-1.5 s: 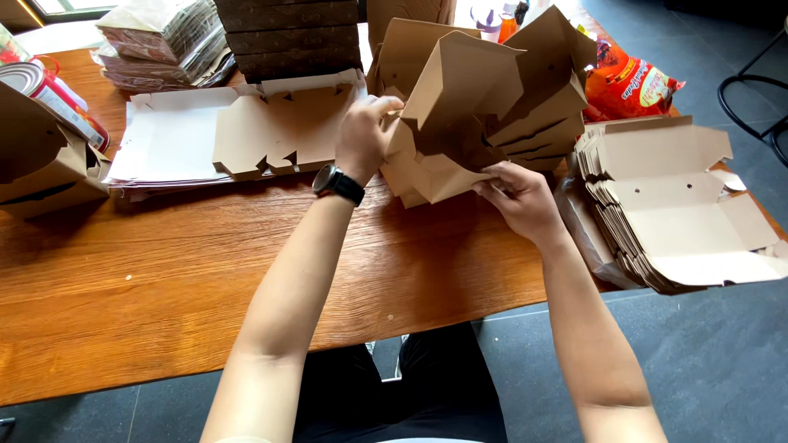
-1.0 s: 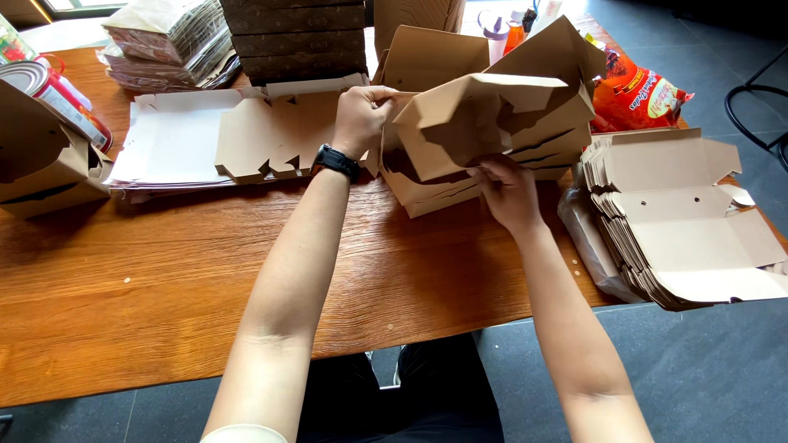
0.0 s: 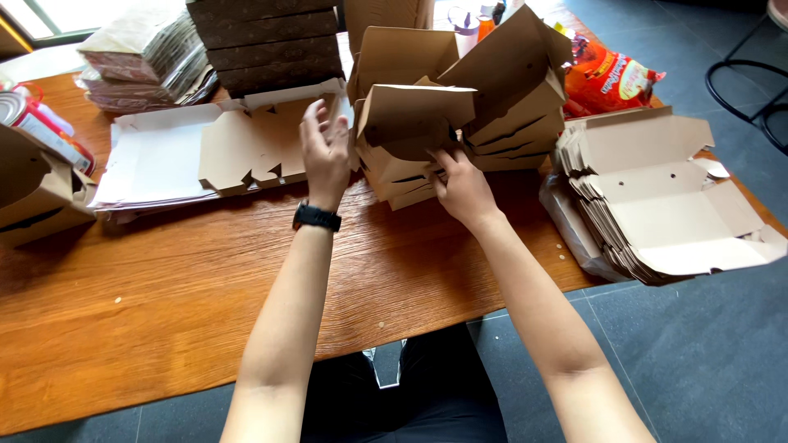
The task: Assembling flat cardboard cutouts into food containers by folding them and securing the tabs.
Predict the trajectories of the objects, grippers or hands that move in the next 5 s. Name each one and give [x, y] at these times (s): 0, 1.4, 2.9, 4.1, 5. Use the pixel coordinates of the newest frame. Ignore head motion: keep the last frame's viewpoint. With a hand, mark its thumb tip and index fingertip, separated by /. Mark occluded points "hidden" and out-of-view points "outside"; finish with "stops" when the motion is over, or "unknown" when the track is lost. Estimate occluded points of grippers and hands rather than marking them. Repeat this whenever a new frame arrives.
brown cardboard box cutout: [667, 194] [668, 188] [400, 232] [296, 295] [291, 292]
left hand: [345, 117]/[328, 102] [662, 242]/[638, 228] [313, 297]/[312, 303] [347, 298]/[342, 304] [345, 320]/[344, 322]
right hand: [434, 176]/[430, 156] [739, 222]/[753, 212] [490, 263]/[493, 264] [357, 312]/[351, 304] [361, 313]/[359, 314]

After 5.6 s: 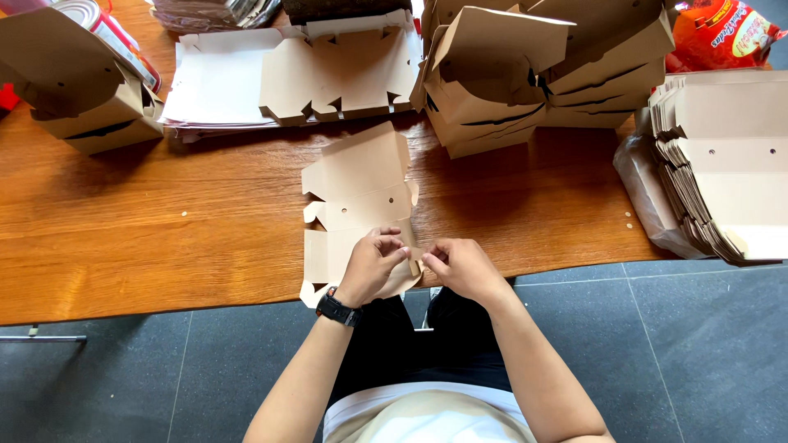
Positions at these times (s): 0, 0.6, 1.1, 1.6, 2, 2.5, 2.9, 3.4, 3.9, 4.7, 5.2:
brown cardboard box cutout: [359, 221] [365, 219] [365, 222] [367, 207] [378, 207] [378, 205] [363, 214] [357, 218] [330, 237] [329, 273] [338, 275]
left hand: [409, 253]/[408, 252] [404, 259]/[408, 254] [414, 249]/[411, 267] [385, 279]/[388, 269] [368, 270]/[363, 270] [370, 270]/[365, 268] [296, 290]/[327, 263] [334, 276]/[333, 272] [385, 261]/[390, 260] [386, 245]/[384, 246] [387, 232]/[391, 234]
right hand: [425, 259]/[428, 263] [414, 255]/[418, 267] [429, 245]/[416, 255] [402, 254]/[401, 249] [384, 260]/[384, 260] [379, 263]/[377, 262] [413, 258]/[412, 256] [434, 225]/[414, 217] [414, 264]/[406, 253] [409, 227]/[407, 221] [398, 221]/[409, 212]

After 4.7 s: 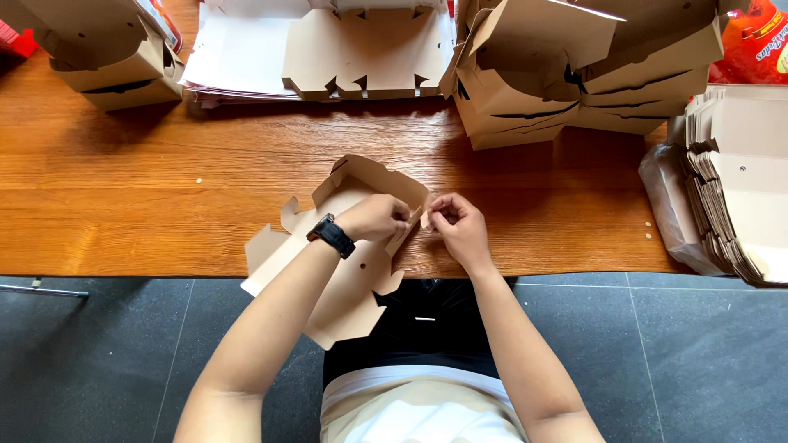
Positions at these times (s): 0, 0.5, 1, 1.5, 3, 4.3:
brown cardboard box cutout: [345, 252] [353, 255] [356, 258] [354, 256] [364, 256] [380, 279]
left hand: [404, 230]/[401, 231] [406, 217]/[409, 219] [410, 220]/[419, 206] [416, 214]/[423, 204] [430, 200]/[425, 210] [418, 228]/[402, 239]
right hand: [430, 214]/[429, 208] [418, 206]/[431, 198] [417, 204]/[428, 196] [424, 204]/[423, 217] [428, 221]/[427, 220] [423, 238]/[423, 238]

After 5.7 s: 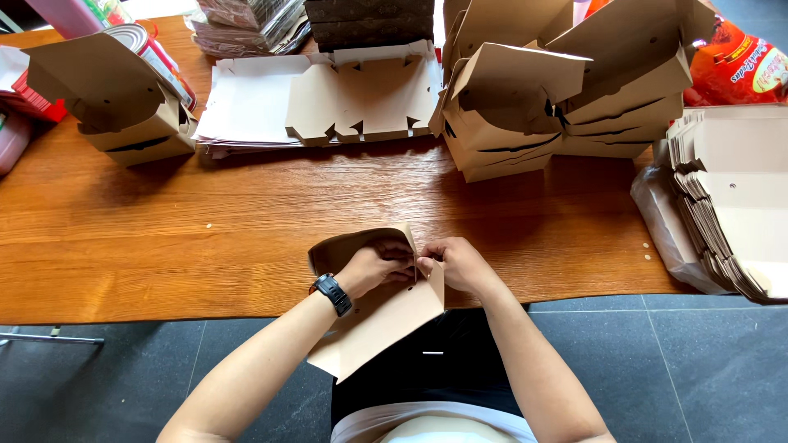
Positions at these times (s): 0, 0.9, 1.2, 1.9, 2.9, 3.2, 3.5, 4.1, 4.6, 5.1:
brown cardboard box cutout: [379, 295] [370, 269] [380, 269] [392, 231] [367, 261] [365, 260] [368, 266] [362, 259] stops
left hand: [414, 267]/[418, 256] [410, 246]/[396, 256] [393, 246]/[389, 267] [386, 289]/[384, 288] [407, 271]/[412, 270] [416, 276]/[418, 269] [420, 275]/[420, 267] [415, 271]/[417, 265] [413, 270]/[417, 264] [409, 270]/[409, 263]
right hand: [418, 263]/[419, 269] [412, 287]/[417, 261] [393, 294]/[371, 282] [446, 265]/[445, 255] [423, 266]/[420, 274] [420, 266]/[417, 272] [425, 261]/[421, 270] [417, 265]/[412, 272] [419, 265]/[423, 279] [404, 256]/[417, 272]

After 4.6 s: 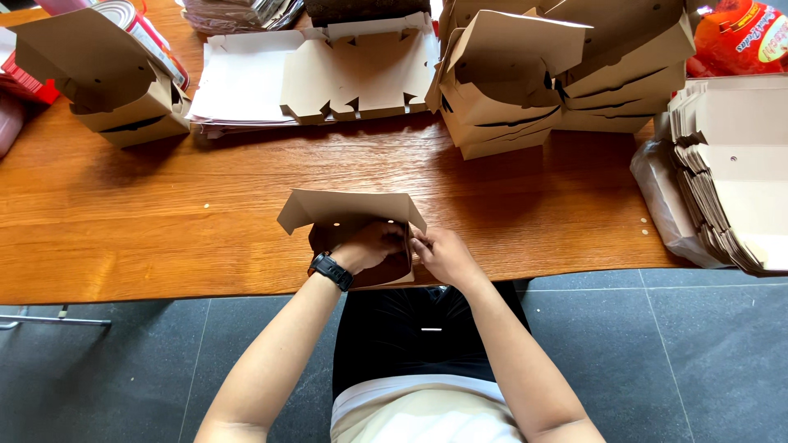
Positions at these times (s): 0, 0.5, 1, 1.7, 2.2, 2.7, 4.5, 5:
brown cardboard box cutout: [357, 237] [354, 236] [349, 244] [112, 188] [10, 47] [41, 47] hidden hidden
brown cardboard box cutout: [749, 172] [749, 172] hidden hidden hidden hidden [765, 172] outside
left hand: [409, 247]/[413, 241] [405, 247]/[405, 241] [402, 307]/[392, 287] [192, 249]/[221, 235] [51, 112]/[87, 96] [90, 108]/[88, 72] [460, 150]/[468, 138] [422, 156]/[429, 140]
right hand: [415, 242]/[419, 255] [398, 231]/[412, 247] [394, 237]/[409, 238] [391, 240]/[395, 250] [400, 236]/[404, 249] [398, 234]/[399, 247] outside outside

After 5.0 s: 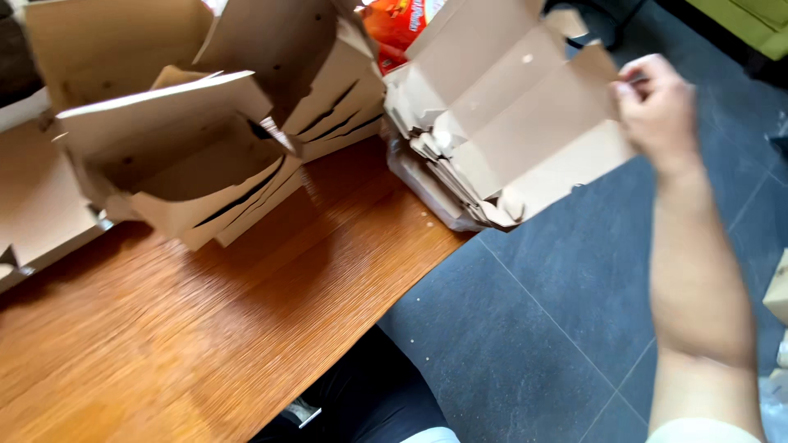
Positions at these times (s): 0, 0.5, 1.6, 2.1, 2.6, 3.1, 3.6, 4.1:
brown cardboard box cutout: [523, 98] [550, 70] [607, 54] [397, 135] [52, 402] [114, 414] [100, 432] outside
left hand: [131, 327]/[132, 296] outside [531, 227]/[511, 209] [336, 322]/[279, 306] outside outside [194, 374]/[196, 379] [180, 423]/[187, 421]
right hand: [617, 88]/[620, 81] [646, 54]/[653, 48] [712, 67]/[729, 65] [518, 183]/[532, 182] [223, 393]/[225, 387] [217, 390]/[226, 378] outside/[239, 423] [206, 428]/[211, 430]

